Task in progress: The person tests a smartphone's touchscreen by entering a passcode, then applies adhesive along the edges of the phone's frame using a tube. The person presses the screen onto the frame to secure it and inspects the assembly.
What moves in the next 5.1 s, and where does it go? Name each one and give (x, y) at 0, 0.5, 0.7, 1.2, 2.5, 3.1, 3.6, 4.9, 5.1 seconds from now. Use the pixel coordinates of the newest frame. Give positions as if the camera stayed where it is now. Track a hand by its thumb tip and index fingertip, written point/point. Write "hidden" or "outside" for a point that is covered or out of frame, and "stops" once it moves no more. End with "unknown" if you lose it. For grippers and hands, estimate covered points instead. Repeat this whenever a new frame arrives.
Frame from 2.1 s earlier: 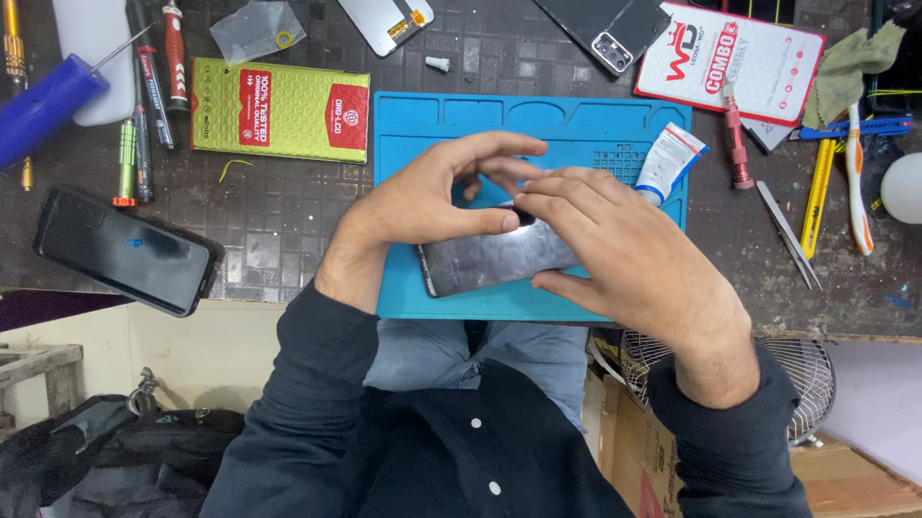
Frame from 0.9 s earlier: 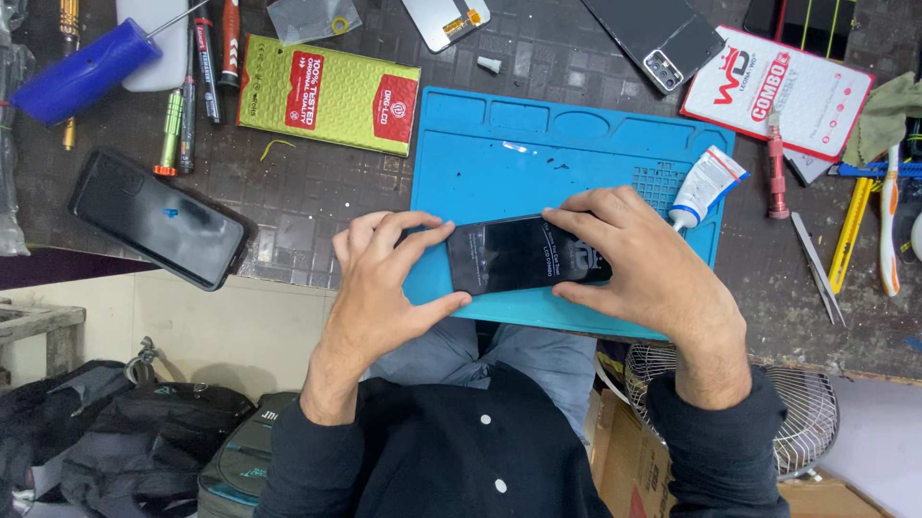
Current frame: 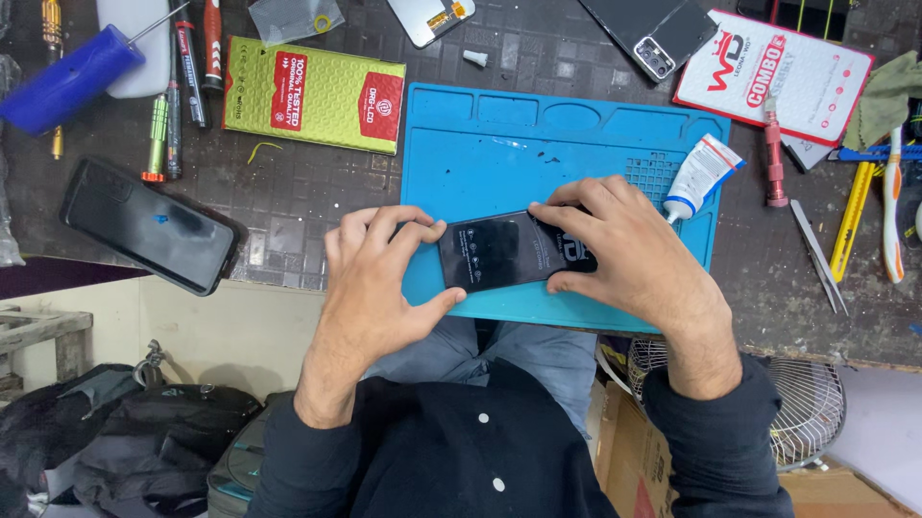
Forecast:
black smartphone with WD screen film: (524, 249) (522, 250) (527, 256) (531, 269) (560, 284) (559, 293) (527, 265) (532, 261) (552, 267)
left hand: (456, 301)/(436, 235) (461, 300)/(439, 226) (476, 293)/(447, 209) (487, 275)/(484, 258) (565, 300)/(559, 272) (564, 310)/(558, 283) (524, 276)/(515, 252) (530, 273)/(531, 245) (529, 273)/(523, 251)
right hand: (553, 296)/(533, 207) (551, 295)/(541, 207) (554, 297)/(555, 215) (556, 279)/(564, 253) (603, 308)/(621, 267) (600, 311)/(603, 282) (539, 299)/(575, 248) (545, 272)/(546, 249) (574, 287)/(599, 250)

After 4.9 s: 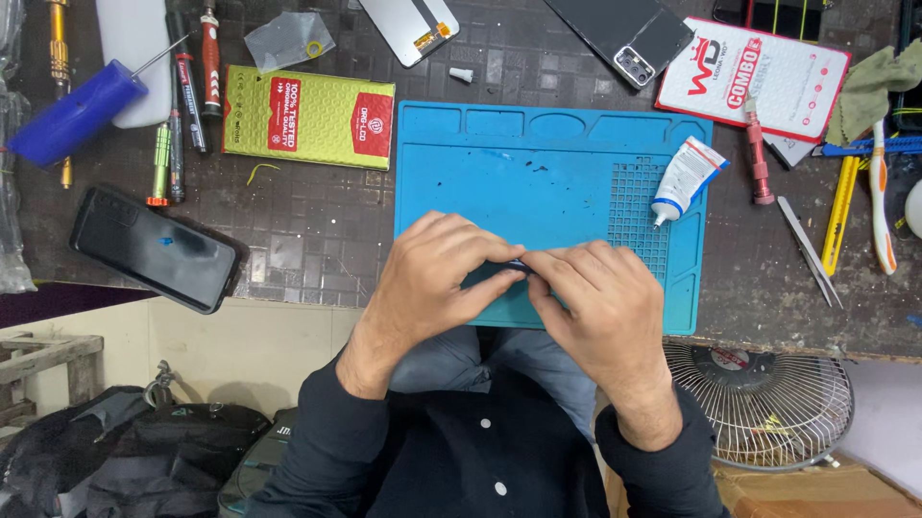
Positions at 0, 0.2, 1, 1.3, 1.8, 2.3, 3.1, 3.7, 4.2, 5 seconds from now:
black smartphone with WD screen film: (516, 266) (540, 270) (576, 284) (585, 294) (585, 344) (580, 341) (550, 293) (603, 313) (621, 291) (624, 257)
left hand: (515, 279)/(513, 251) (514, 278)/(506, 257) (501, 287)/(500, 278) (503, 312)/(501, 303) (537, 326)/(532, 295) (530, 324)/(523, 308) (513, 301)/(498, 268) (559, 318)/(551, 272) (574, 295)/(567, 272) (576, 269)/(584, 225)
right hand: (530, 277)/(528, 254) (557, 290)/(578, 253) (567, 323)/(569, 296) (580, 328)/(574, 291) (592, 361)/(581, 308) (593, 353)/(580, 304) (559, 348)/(598, 309) (558, 305)/(589, 286) (608, 318)/(606, 284) (629, 273)/(628, 255)

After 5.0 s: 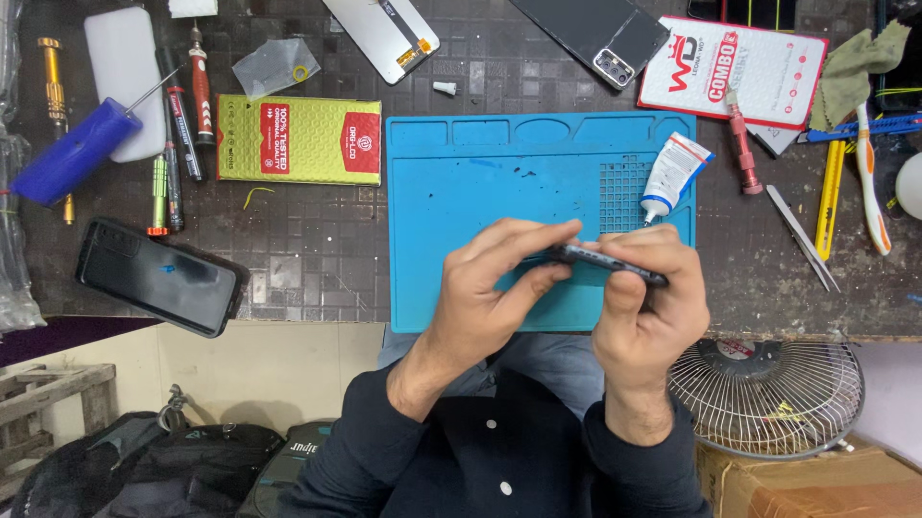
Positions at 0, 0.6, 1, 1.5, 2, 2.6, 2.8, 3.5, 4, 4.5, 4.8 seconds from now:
black smartphone with WD screen film: (598, 262) (575, 307) (571, 297) (537, 299) (531, 253) (521, 251) stops
black phone back cover: (592, 29) (592, 29) (592, 29) (592, 29) (592, 29) (592, 29) outside (536, 301) (529, 244) (506, 264) (521, 266)
white and blue adhesive tube: (673, 174) (673, 174) (673, 174) (673, 174) (673, 174) (673, 174) (673, 174) (673, 174) (689, 180) (737, 218) (693, 240)
left hand: (564, 272)/(570, 229) (553, 277)/(554, 239) (521, 282)/(514, 243) (488, 295)/(496, 279) (455, 271)/(470, 263) (443, 288)/(472, 271) (457, 285)/(478, 265) (520, 298)/(533, 283) (514, 218)/(559, 222) (489, 183)/(580, 221) (521, 209)/(591, 249)
right hand: (615, 274)/(615, 256) (629, 265)/(604, 239) (594, 320)/(606, 292) (576, 317)/(577, 295) (538, 280)/(531, 259) (603, 107)/outside (613, 83)/outside (607, 308)/(620, 187) (718, 168)/(725, 168) (780, 200)/(749, 214) (713, 242)/(675, 218)

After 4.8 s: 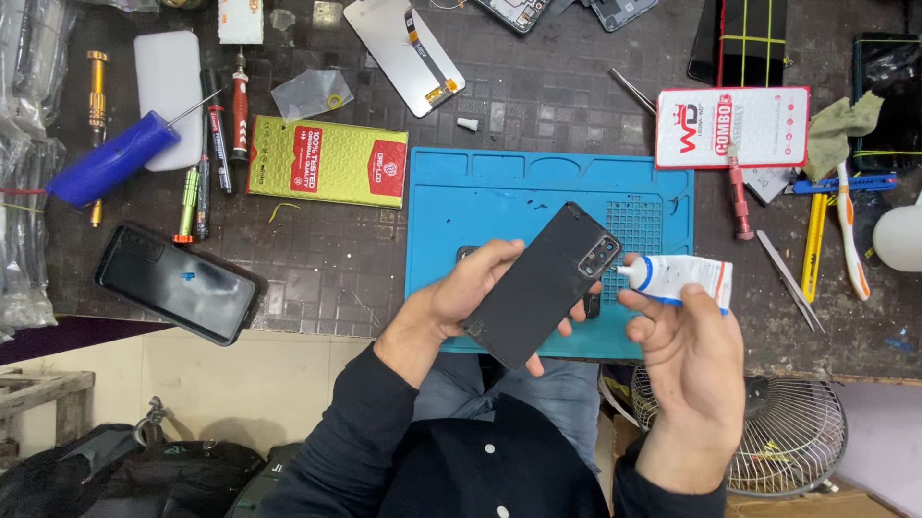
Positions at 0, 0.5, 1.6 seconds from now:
black phone back cover: (542, 285) (549, 311) (543, 303)
white and blue adhesive tube: (680, 278) (593, 336) (606, 334)
left hand: (524, 242)/(586, 282) (538, 278)/(564, 321) (526, 276)/(569, 264)
right hand: (696, 281)/(662, 258) (600, 323)/(574, 312) (605, 319)/(572, 305)

